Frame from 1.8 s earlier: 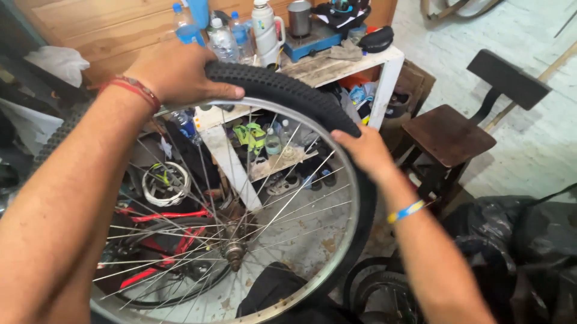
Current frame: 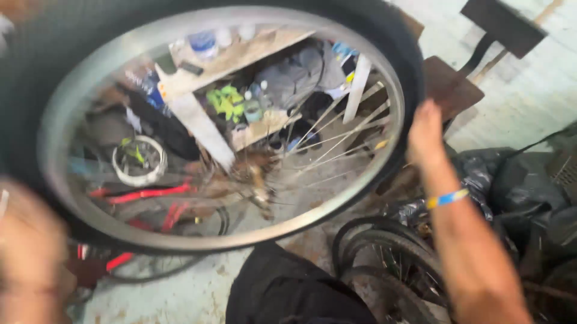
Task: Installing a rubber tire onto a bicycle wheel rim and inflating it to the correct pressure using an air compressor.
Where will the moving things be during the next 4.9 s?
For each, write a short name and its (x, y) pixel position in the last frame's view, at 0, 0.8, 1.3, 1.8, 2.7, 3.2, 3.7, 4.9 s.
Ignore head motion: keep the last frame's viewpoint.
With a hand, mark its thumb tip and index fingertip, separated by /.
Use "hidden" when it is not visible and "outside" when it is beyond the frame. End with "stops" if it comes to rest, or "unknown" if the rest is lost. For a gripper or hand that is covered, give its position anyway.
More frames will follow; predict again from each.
bicycle wheel with black knobby tire: (221, 131) (302, 176) (275, 193) (268, 180) (233, 190) (237, 181) (281, 115) (362, 97)
right hand: (417, 107)/(410, 107) (238, 207)/(242, 140) (207, 209)/(173, 117) (241, 120)/(231, 121) (197, 125)/(191, 124) (222, 129)/(219, 135) (263, 94)/(265, 84) (417, 115)/(425, 118)

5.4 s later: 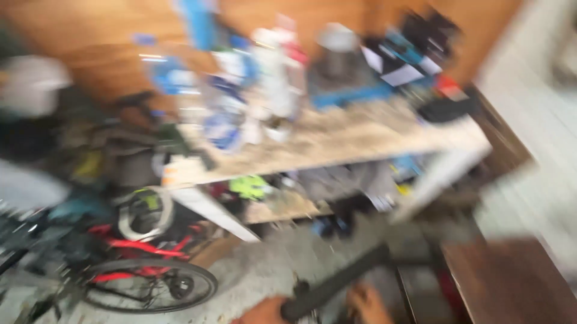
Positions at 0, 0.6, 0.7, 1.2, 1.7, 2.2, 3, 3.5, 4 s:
bicycle wheel with black knobby tire: (329, 290) outside outside outside outside outside outside outside outside
left hand: (293, 319)/(297, 306) outside outside outside outside outside outside outside outside
right hand: (349, 291)/(350, 286) outside outside outside outside outside outside outside outside

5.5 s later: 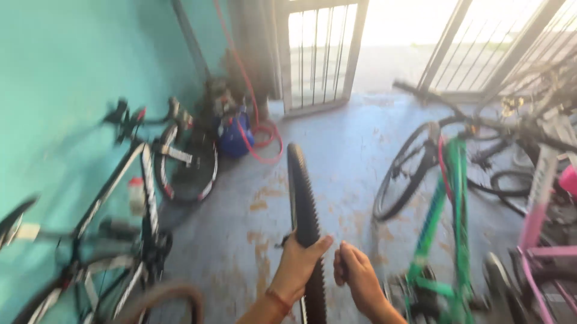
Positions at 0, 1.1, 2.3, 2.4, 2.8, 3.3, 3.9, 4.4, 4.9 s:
bicycle wheel with black knobby tire: (307, 234) (223, 40) (213, 15) (212, 16) (211, 13) (221, 26) (218, 34) (219, 33) (220, 29)
red air inflator gun with hose: hidden hidden outside outside outside outside (236, 47) (229, 40) (229, 44)
left hand: (330, 237)/(321, 243) (228, 29)/(224, 35) (211, 12)/(203, 17) (211, 12)/(202, 18) (211, 11)/(201, 17) (213, 14)/(201, 18) (216, 21)/(203, 27) (208, 17)/(200, 16) (216, 14)/(207, 26)
right hand: (343, 243)/(338, 266) (246, 24)/(245, 32) outside outside outside outside (234, 51)/(231, 45) (228, 43)/(224, 37) (228, 47)/(224, 43)

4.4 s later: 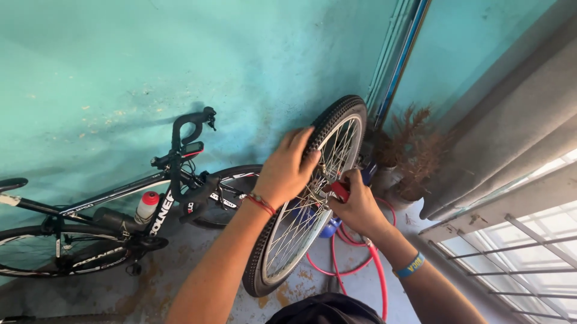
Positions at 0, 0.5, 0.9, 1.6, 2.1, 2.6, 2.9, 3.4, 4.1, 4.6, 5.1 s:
bicycle wheel with black knobby tire: (307, 195) (316, 190) (316, 189) (317, 188) (316, 186) (316, 185) (316, 184) (315, 185) (316, 188) (317, 187) (311, 190)
red air inflator gun with hose: (343, 193) (338, 197) (341, 193) (341, 196) (341, 187) (337, 186) (337, 186) (337, 187) (338, 189) (339, 188) (363, 208)
left hand: (318, 151)/(315, 129) (334, 164)/(315, 152) (331, 165)/(312, 153) (330, 130)/(314, 147) (331, 134)/(313, 151) (328, 135)/(311, 158) (329, 134)/(310, 157) (326, 135)/(308, 153) (329, 135)/(308, 153) (329, 134)/(306, 151) (320, 152)/(297, 168)
right hand: (332, 200)/(343, 181) (328, 203)/(336, 185) (328, 197)/(338, 181) (324, 193)/(340, 185) (324, 185)/(340, 178) (322, 184)/(338, 176) (323, 184)/(338, 174) (321, 185)/(338, 176) (323, 187)/(339, 178) (322, 187)/(339, 178) (352, 206)/(361, 197)

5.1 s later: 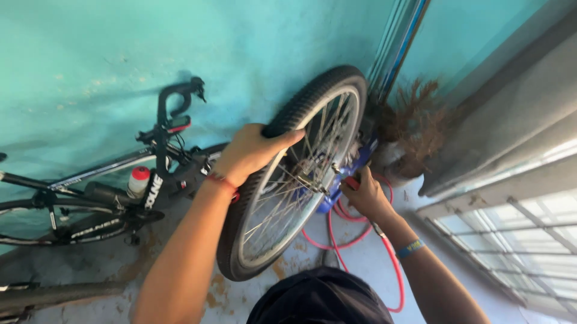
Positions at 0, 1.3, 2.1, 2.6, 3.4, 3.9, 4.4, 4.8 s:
bicycle wheel with black knobby tire: (294, 174) (294, 147) (289, 170) (286, 162) (282, 186) (281, 176) (284, 169) (290, 165)
red air inflator gun with hose: (355, 187) (348, 171) (338, 170) (338, 172) (383, 195) (340, 175) (327, 179) (350, 163)
left hand: (303, 133)/(280, 148) (310, 150)/(289, 130) (311, 181)/(292, 162) (303, 182)/(283, 160) (300, 176)/(293, 133) (295, 101)/(281, 135) (290, 94)/(278, 131) (295, 94)/(288, 131)
right hand: (343, 185)/(354, 176) (336, 162)/(344, 161) (324, 158)/(341, 162) (326, 162)/(341, 165) (362, 193)/(382, 185) (325, 176)/(342, 164) (312, 181)/(327, 165) (333, 165)/(349, 151)

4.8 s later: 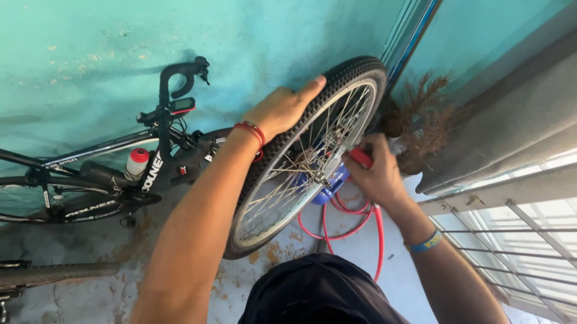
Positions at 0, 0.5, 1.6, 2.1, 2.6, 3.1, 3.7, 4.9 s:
red air inflator gun with hose: (362, 159) (334, 158) (335, 157) (336, 158) (339, 155) (349, 162) (342, 159) (330, 151)
left hand: (317, 87)/(303, 123) (319, 81)/(303, 114) (324, 79)/(307, 104) (329, 78)/(312, 110) (334, 84)/(313, 119) (336, 67)/(322, 106) (318, 66)/(306, 98) (322, 74)/(306, 98)
right hand: (345, 161)/(362, 147) (317, 156)/(334, 145) (319, 152)/(335, 145) (319, 154)/(336, 146) (319, 154)/(337, 146) (330, 162)/(346, 155) (325, 159)/(340, 151) (313, 151)/(329, 142)

